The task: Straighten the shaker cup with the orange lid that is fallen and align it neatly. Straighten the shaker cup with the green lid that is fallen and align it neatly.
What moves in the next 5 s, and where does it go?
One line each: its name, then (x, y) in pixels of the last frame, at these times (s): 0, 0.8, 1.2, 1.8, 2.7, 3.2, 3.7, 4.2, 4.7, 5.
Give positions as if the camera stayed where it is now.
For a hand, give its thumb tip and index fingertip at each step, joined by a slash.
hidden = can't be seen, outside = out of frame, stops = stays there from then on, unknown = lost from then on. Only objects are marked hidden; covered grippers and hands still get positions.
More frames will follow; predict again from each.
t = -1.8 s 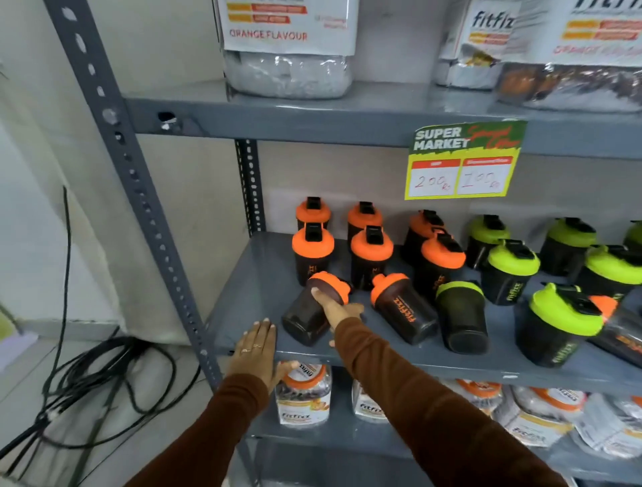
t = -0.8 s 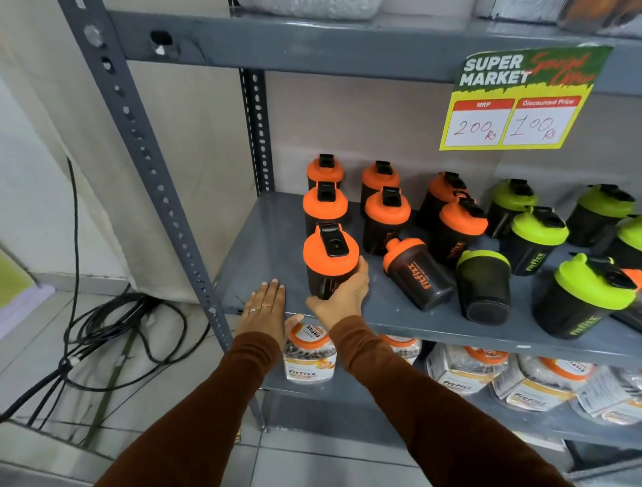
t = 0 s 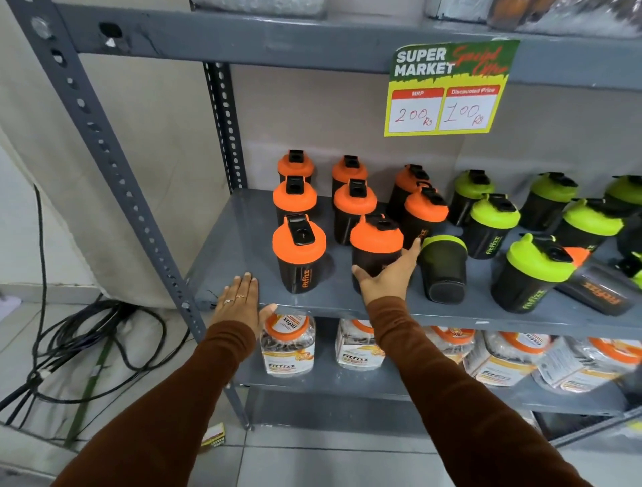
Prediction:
black shaker cup with orange lid: (377, 248) (347, 260) stops
black shaker cup with green lid: (443, 268) (452, 254) (626, 209) (587, 279) stops
black shaker cup with orange lid: (596, 282) (596, 282) (596, 282) (596, 282) (601, 239) outside (478, 243) (452, 258) stops
left hand: (272, 300)/(251, 272) (419, 333)/(394, 319) (504, 312)/(450, 278) (500, 318)/(441, 289) (506, 319)/(445, 282) (503, 315)/(442, 288) (437, 301)/(401, 307) (427, 322)/(400, 309) (552, 360)/(558, 341) outside/(635, 324)
right hand: (354, 268)/(414, 239) (438, 258)/(483, 247) (594, 223)/(630, 211) (553, 302)/(589, 274) (626, 267)/outside outside (455, 270)/(494, 243) (427, 282)/(470, 259) (606, 327)/(614, 317) outside

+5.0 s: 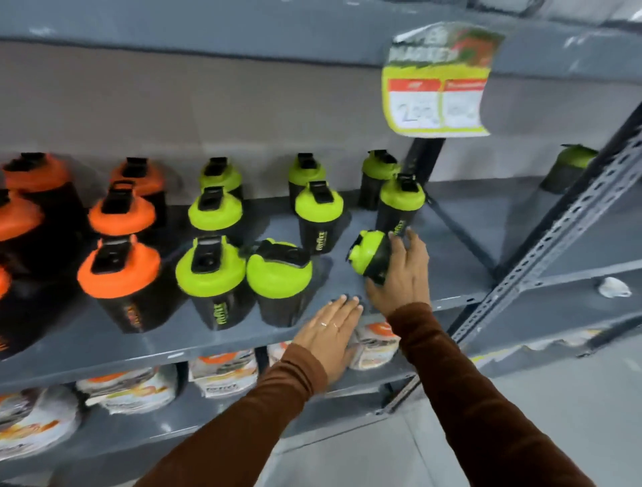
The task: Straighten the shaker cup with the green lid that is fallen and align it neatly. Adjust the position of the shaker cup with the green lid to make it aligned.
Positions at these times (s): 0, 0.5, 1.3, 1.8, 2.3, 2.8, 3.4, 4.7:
black shaker cup with green lid: (280, 282) (280, 282) (278, 280) (335, 263) (337, 267) (338, 268) stops
black shaker cup with green lid: (379, 257) (414, 247) (422, 249) (423, 249) (426, 253) (429, 254) (433, 257) (437, 258)
left hand: (358, 347)/(354, 312) (359, 319)/(348, 302) (313, 287)/(246, 293) (352, 293)/(315, 264) (356, 301)/(316, 279) (358, 308)/(317, 280) (355, 309)/(316, 282) (262, 332)/(249, 313)
right hand: (371, 282)/(393, 239) (398, 264)/(430, 243) (403, 278)/(437, 247) (406, 282)/(437, 250) (412, 289)/(438, 257) (416, 295)/(440, 258) (418, 297)/(440, 261) (310, 342)/(314, 330)

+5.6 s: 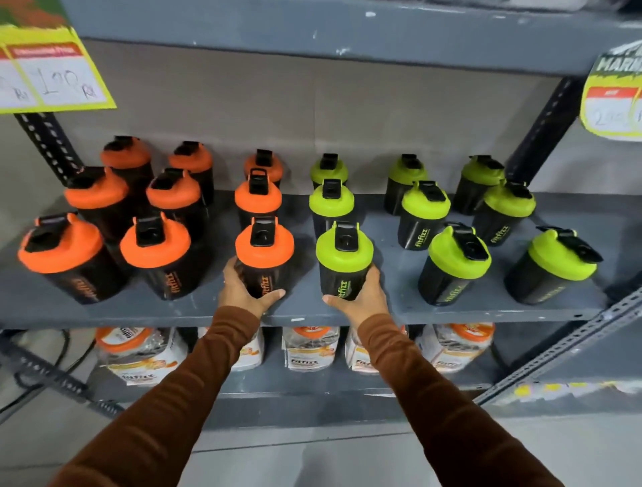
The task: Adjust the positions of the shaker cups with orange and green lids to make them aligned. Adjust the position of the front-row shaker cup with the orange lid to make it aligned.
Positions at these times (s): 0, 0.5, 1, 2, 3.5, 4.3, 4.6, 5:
black shaker cup with orange lid: (72, 259) (72, 259) (72, 259) (72, 259) (143, 265) (180, 259) stops
black shaker cup with orange lid: (160, 256) (160, 256) (160, 256) (160, 256) (184, 254) (190, 259) stops
left hand: (283, 292)/(242, 257) (279, 306)/(243, 259) (274, 308)/(241, 259) (273, 311)/(240, 266) (114, 280)/(44, 265) (104, 304)/(81, 277) (97, 307)/(79, 280) (92, 310)/(76, 282)
right hand: (321, 298)/(358, 263) (323, 299)/(358, 269) (322, 306)/(356, 270) (323, 308)/(356, 270) (146, 295)/(202, 242) (141, 302)/(190, 266) (140, 303)/(187, 267) (137, 307)/(185, 270)

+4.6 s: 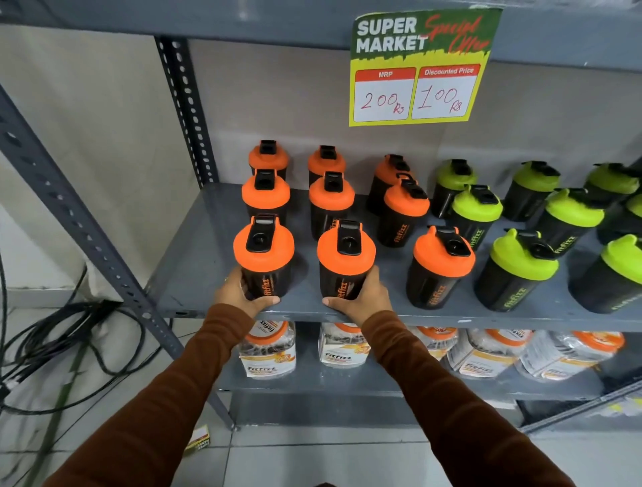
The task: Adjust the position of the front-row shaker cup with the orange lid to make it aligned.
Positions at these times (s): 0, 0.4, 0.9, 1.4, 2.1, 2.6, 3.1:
left hand: (281, 301)/(257, 275) (277, 303)/(254, 277) (273, 305)/(253, 272) (271, 307)/(251, 275) stops
right hand: (326, 299)/(357, 266) (323, 302)/(355, 269) (333, 308)/(359, 265) (334, 308)/(360, 265) stops

